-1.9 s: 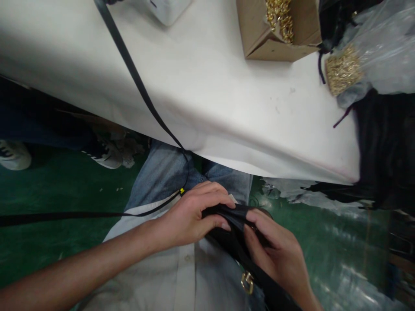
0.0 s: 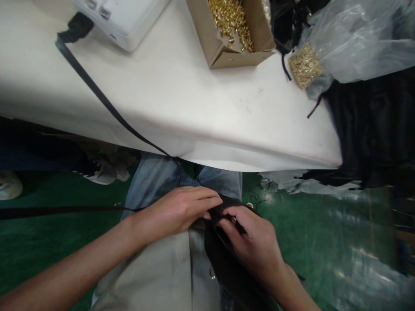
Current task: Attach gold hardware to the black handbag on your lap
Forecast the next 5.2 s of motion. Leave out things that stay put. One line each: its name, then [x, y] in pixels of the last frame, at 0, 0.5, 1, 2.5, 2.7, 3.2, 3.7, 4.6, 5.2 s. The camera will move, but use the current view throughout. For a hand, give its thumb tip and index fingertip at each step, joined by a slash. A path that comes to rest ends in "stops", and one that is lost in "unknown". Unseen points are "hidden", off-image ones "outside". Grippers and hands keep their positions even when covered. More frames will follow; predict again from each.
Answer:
black handbag with gold clasp: [237, 255] [240, 256] [239, 256] [238, 244] [239, 244] [237, 244] [235, 249] [256, 238] [224, 243]
small gold hardware fitting: [233, 219] [236, 221] [233, 225] [221, 225] [220, 222] [218, 223] [223, 232] hidden hidden
left hand: [211, 214]/[228, 208] [212, 211]/[221, 214] [212, 212]/[221, 213] [210, 218]/[217, 223] [211, 217]/[216, 222] [210, 219]/[220, 220] [204, 222]/[219, 202] outside [265, 263]/[257, 222]
right hand: [224, 217]/[222, 218] [228, 220]/[222, 215] [229, 217]/[221, 214] [229, 232]/[222, 229] [228, 228]/[220, 227] [223, 230]/[217, 225] [223, 224]/[218, 223] [248, 192]/[240, 178] [232, 180]/[223, 170]

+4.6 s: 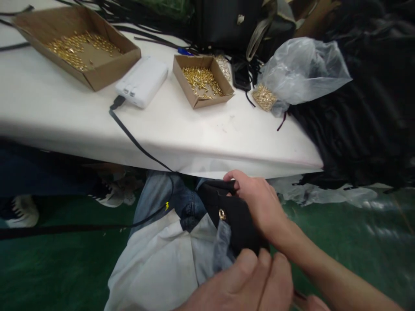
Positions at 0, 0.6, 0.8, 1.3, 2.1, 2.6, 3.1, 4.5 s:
black handbag with gold clasp: [237, 223] [216, 235] [203, 232] [208, 231] [210, 229] [206, 225] [203, 224] [192, 224]
left hand: [298, 298]/[302, 284] [250, 248]/[238, 212] [245, 230]/[226, 203] [227, 211]/[214, 184] [237, 208]/[220, 178] [228, 211]/[207, 175] [223, 212]/[203, 177] [196, 187]/[193, 186]
right hand: [231, 191]/[224, 182] [217, 183]/[210, 177] [215, 184]/[209, 179] [218, 182]/[212, 179] [217, 179]/[210, 178] [214, 178]/[208, 178] [211, 179]/[202, 176] [205, 173]/[199, 179]

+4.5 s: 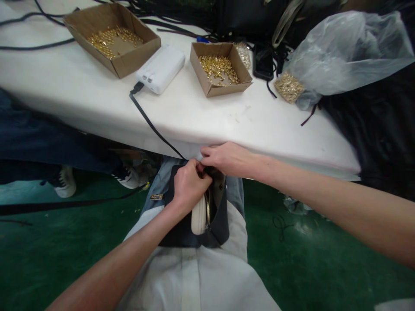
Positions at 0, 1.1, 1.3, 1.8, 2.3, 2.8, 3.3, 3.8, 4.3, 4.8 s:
black handbag with gold clasp: [196, 209] [182, 216] [169, 233] [182, 254] [187, 253] stops
left hand: [203, 176]/[200, 173] [189, 173]/[175, 169] [190, 186]/[177, 173] [218, 226]/[218, 210] [230, 230]/[230, 211] [234, 235]/[235, 214] [234, 237]/[235, 215] [232, 238]/[235, 215] [230, 235]/[234, 214] [227, 232]/[234, 215]
right hand: [214, 163]/[207, 168] [203, 164]/[193, 162] [212, 183]/[207, 184] [236, 222]/[234, 222] [244, 230]/[246, 229] [255, 232]/[257, 237] [253, 233]/[252, 237] [250, 232]/[250, 235] [250, 231]/[250, 236] [247, 231]/[254, 233]

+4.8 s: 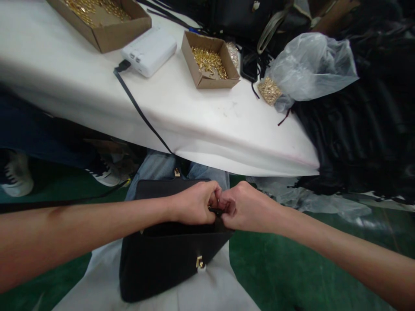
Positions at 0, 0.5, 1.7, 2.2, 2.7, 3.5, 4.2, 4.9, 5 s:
left hand: [213, 219]/[220, 202] [211, 222]/[221, 204] [217, 234]/[222, 216] [218, 235]/[222, 219] [220, 244]/[221, 222] [218, 226]/[221, 221] [215, 219]/[222, 217] [210, 222]/[219, 213] [210, 223]/[219, 214]
right hand: [232, 216]/[237, 217] [232, 219]/[235, 222] [232, 228]/[236, 239] [237, 228]/[234, 234] [237, 229]/[227, 232] [237, 226]/[234, 234] stops

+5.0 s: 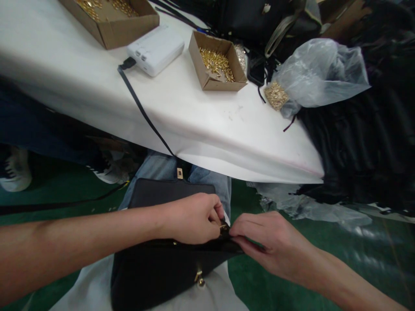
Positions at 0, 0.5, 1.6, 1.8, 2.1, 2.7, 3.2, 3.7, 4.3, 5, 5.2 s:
black handbag with gold clasp: [170, 249] [169, 248] [174, 238] [175, 239] [173, 237] [175, 226] [178, 220] [180, 219] [182, 224] [182, 220] [181, 219]
left hand: [211, 232]/[221, 223] [214, 249]/[222, 226] [211, 242]/[212, 239] [210, 237]/[208, 241] [207, 229]/[208, 235] [199, 223]/[209, 224] [217, 243]/[217, 235] [205, 252]/[212, 244] [195, 220]/[198, 223] [209, 227]/[210, 225] [208, 229]/[210, 224]
right hand: [238, 235]/[236, 243] [237, 232]/[236, 241] [237, 232]/[233, 238] [238, 234]/[226, 235] [239, 231]/[225, 233] [236, 225]/[234, 230] [242, 233]/[237, 235] [242, 239]/[240, 243] [231, 240]/[223, 240] [236, 234]/[236, 235] [236, 232]/[235, 232]

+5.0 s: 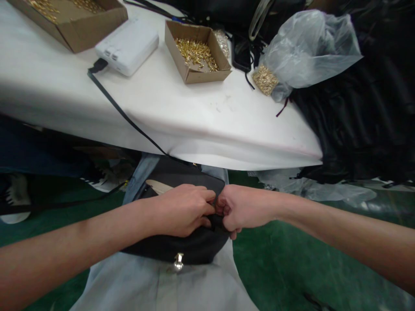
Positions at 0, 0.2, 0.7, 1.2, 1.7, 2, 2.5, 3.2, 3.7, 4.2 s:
left hand: [207, 224]/[207, 221] [206, 226]/[208, 220] [215, 226]/[212, 224] [216, 227]/[215, 227] [211, 229]/[214, 227] [215, 223]/[214, 233] [211, 228]/[211, 225] [211, 224]/[208, 225] [210, 220]/[210, 222] [210, 221]/[210, 222]
right hand: [233, 228]/[233, 228] [233, 226]/[232, 225] [229, 236]/[225, 234] [223, 232]/[226, 235] [234, 226]/[231, 232] [233, 226]/[229, 232] [231, 228]/[224, 232] [230, 225]/[226, 229] [231, 224]/[228, 228] [233, 226]/[231, 228]

